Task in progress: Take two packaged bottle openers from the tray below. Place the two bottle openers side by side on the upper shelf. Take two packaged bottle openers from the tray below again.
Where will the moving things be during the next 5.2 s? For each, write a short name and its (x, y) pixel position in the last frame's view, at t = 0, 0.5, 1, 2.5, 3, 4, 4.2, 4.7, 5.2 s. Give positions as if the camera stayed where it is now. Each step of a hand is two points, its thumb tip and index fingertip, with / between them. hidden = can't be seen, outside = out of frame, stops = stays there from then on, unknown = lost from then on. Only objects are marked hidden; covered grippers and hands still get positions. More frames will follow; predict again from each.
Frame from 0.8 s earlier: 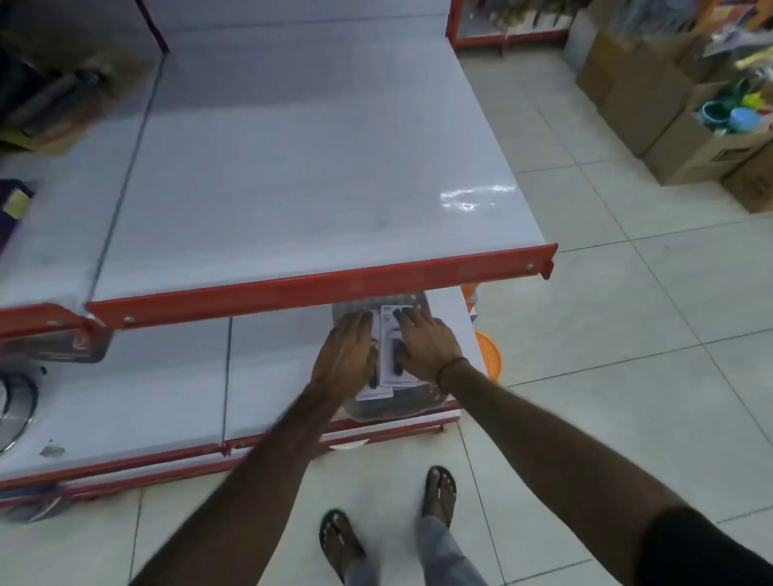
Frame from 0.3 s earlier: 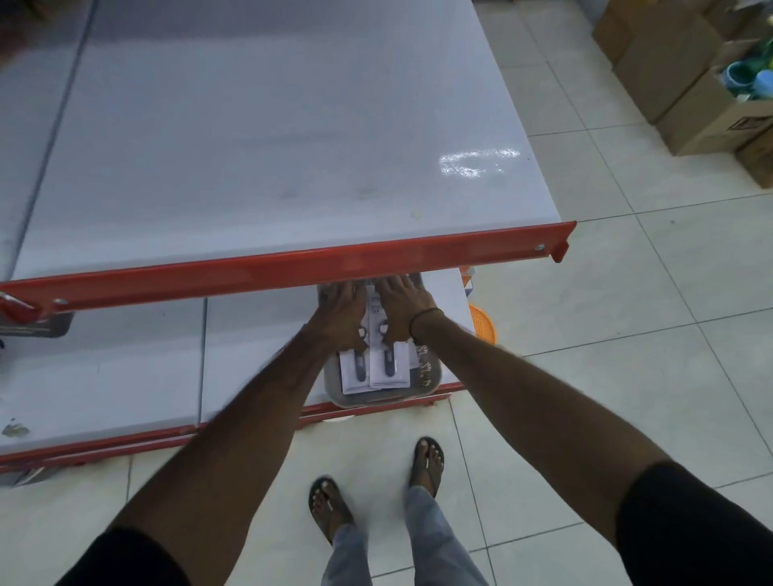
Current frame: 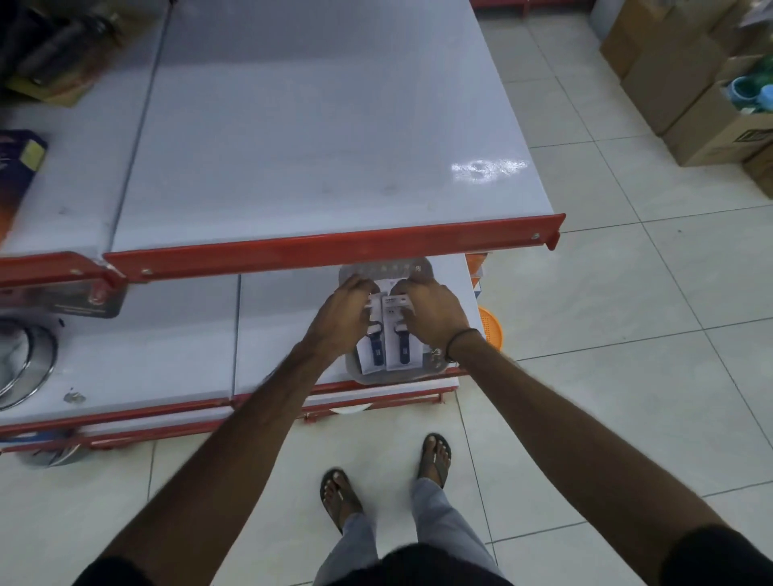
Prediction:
packaged black bottle opener: (373, 335) (350, 345) (218, 142) (241, 188) stops
packaged dark gray bottle opener: (401, 332) (406, 341) (322, 116) (306, 185) stops
packaged white bottle opener: hidden hidden (380, 326) (380, 326) (380, 326) (377, 340) (377, 339) (378, 336) (373, 347)
packaged white bottle opener: hidden hidden (405, 322) (405, 322) (405, 322) (407, 334) (407, 331) (410, 328) (437, 376)
left hand: (368, 311)/(375, 288) (327, 296)/(352, 264) (177, 63)/(209, 48) (363, 337)/(365, 313) (379, 310)/(376, 282) (378, 324)/(379, 291) (380, 312)/(382, 274) (371, 295)/(379, 278) (371, 324)/(380, 293)
right hand: (407, 310)/(397, 294) (420, 288)/(393, 263) (334, 32)/(295, 2) (391, 317)/(388, 306) (407, 305)/(399, 271) (397, 309)/(397, 292) (397, 306)/(392, 281) (401, 292)/(394, 281) (447, 320)/(426, 295)

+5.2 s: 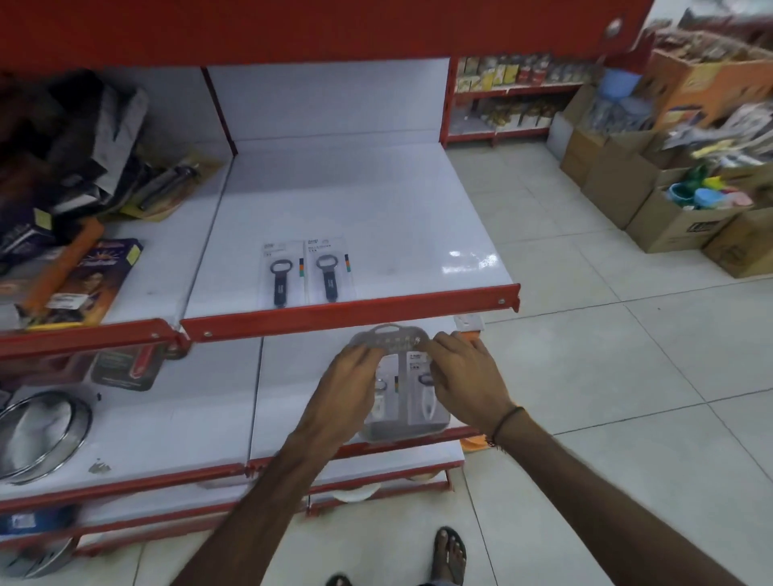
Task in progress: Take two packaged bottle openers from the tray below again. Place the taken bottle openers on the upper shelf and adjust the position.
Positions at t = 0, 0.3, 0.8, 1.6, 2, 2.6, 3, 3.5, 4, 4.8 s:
packaged black bottle opener: (281, 274) (281, 274) (281, 274) (281, 274) (279, 279) (279, 276) (279, 295) stops
packaged dark gray bottle opener: (329, 269) (329, 269) (329, 269) (327, 268) (325, 274) (324, 271) (325, 271) (325, 273) (327, 287) (327, 287)
packaged white bottle opener: (379, 390) (382, 330) (378, 244) (374, 283) (374, 283) (374, 283) (377, 266) (369, 269) stops
packaged white bottle opener: (426, 388) (455, 328) (438, 215) (375, 240) (317, 262) (317, 262) (317, 262) (317, 262) (401, 233) (402, 232)
left hand: (377, 374)/(384, 349) (367, 267)/(383, 252) (365, 203)/(376, 206) (286, 266)/(283, 233) (280, 306)/(281, 260) (283, 303)/(283, 257) (333, 292)/(329, 250) (336, 300)/(331, 263) (359, 282)/(352, 239) (377, 293)/(370, 258)
right hand: (439, 368)/(421, 349) (461, 266)/(439, 254) (439, 189)/(411, 188) (323, 271)/(322, 245) (327, 300)/(327, 271) (328, 301)/(324, 263) (387, 284)/(383, 240) (377, 292)/(373, 255) (418, 275)/(413, 235) (415, 284)/(407, 246)

